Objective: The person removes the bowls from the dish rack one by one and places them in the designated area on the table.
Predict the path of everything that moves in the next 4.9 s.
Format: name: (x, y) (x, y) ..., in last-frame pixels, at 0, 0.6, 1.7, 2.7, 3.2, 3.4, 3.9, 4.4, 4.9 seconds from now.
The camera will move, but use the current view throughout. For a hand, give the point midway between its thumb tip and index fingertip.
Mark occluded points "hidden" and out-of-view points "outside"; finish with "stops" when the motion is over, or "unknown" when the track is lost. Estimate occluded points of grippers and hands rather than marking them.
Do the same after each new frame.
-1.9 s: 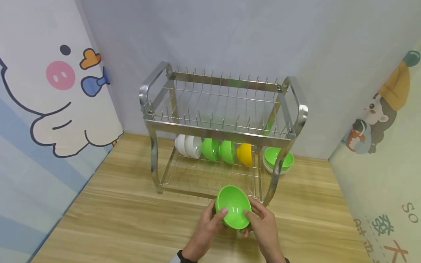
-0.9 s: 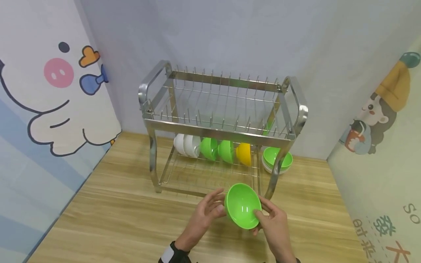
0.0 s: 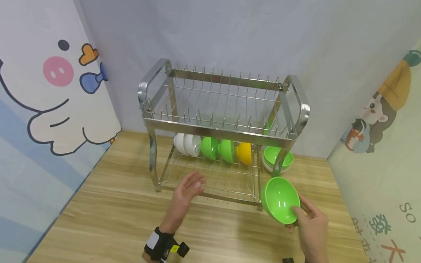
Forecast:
green plastic bowl: (281, 200) (300, 187) (299, 165) (287, 155) (282, 154) stops
left hand: (197, 174) (190, 161) (181, 139) (182, 134) (182, 135) (182, 137) (182, 136) (183, 134) (183, 133)
right hand: (286, 196) (304, 185) (301, 167) (289, 157) (286, 153) (287, 153) (283, 153) (285, 154) (291, 158)

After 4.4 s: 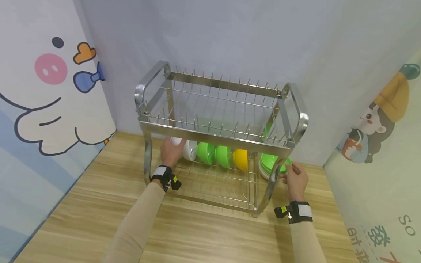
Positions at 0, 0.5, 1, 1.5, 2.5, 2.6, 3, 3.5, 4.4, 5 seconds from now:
white bowl: (176, 142) (177, 142) (171, 141) (170, 145) (207, 189) (209, 195) (213, 207) (214, 219) (222, 221) (242, 218)
left hand: (180, 137) (179, 136) (173, 136) (172, 138) (199, 172) (199, 175) (201, 187) (203, 198) (208, 200) (198, 186)
right hand: (282, 160) (288, 165) (295, 168) (292, 172) (244, 200) (238, 200) (223, 204) (222, 210) (229, 213) (249, 212)

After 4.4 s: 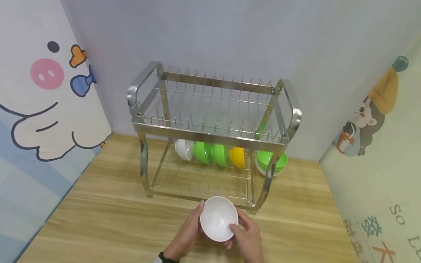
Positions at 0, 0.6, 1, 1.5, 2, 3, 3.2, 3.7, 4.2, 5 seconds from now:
white bowl: (219, 218) (239, 215) (254, 214) (275, 211) (285, 208) (280, 194) (277, 194) (273, 192) stops
left hand: (206, 198) (195, 186) (186, 177) (181, 164) (175, 152) (180, 140) (181, 140) (182, 138) (186, 140) (188, 141)
right hand: (227, 211) (247, 209) (261, 209) (279, 208) (287, 206) (283, 196) (280, 194) stops

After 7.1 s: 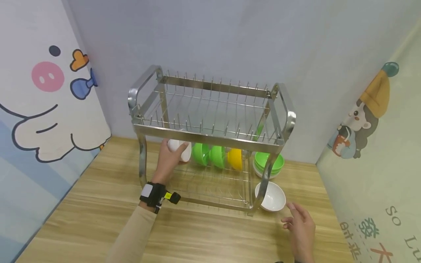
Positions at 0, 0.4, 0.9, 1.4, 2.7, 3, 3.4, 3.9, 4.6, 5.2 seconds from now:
white bowl: (180, 150) (182, 158) (192, 179) (205, 203) (214, 241) (217, 239) (225, 237) (249, 229) (271, 229) (283, 217)
left hand: (180, 140) (180, 149) (190, 169) (201, 189) (209, 222) (212, 220) (214, 217) (205, 210) (191, 186) (184, 168)
right hand: (284, 200) (275, 200) (261, 203) (241, 207) (221, 228) (224, 227) (232, 226) (254, 222) (276, 225) (287, 216)

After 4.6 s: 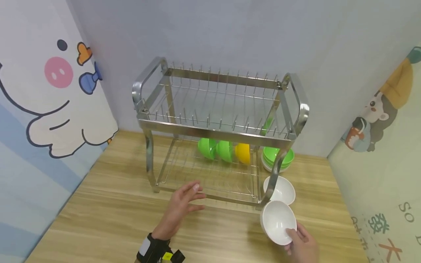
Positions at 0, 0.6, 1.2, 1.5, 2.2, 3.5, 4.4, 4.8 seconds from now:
white bowl: (278, 223) (291, 212) (288, 195) (285, 190) (280, 190) stops
left hand: (198, 181) (190, 162) (190, 140) (194, 136) (200, 136) (210, 141) (209, 140) (203, 138)
right hand: (283, 220) (295, 211) (292, 196) (289, 190) (285, 188) (284, 187) (294, 187) (297, 189)

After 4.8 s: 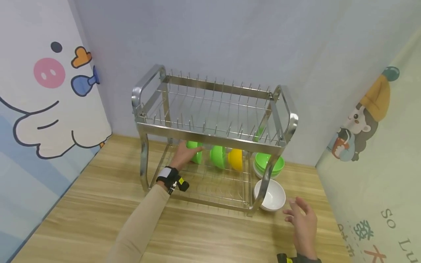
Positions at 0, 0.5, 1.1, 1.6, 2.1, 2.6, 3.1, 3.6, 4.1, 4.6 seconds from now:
green plastic bowl: (195, 151) (195, 152) (207, 172) (218, 197) (223, 209) (226, 211) (236, 210) (257, 210) (279, 208) (281, 202)
left hand: (198, 144) (195, 143) (204, 163) (212, 185) (215, 194) (219, 196) (222, 191) (211, 178) (204, 167) (205, 154)
right hand: (287, 194) (283, 195) (268, 198) (243, 199) (231, 200) (233, 203) (243, 203) (263, 205) (283, 205) (285, 201)

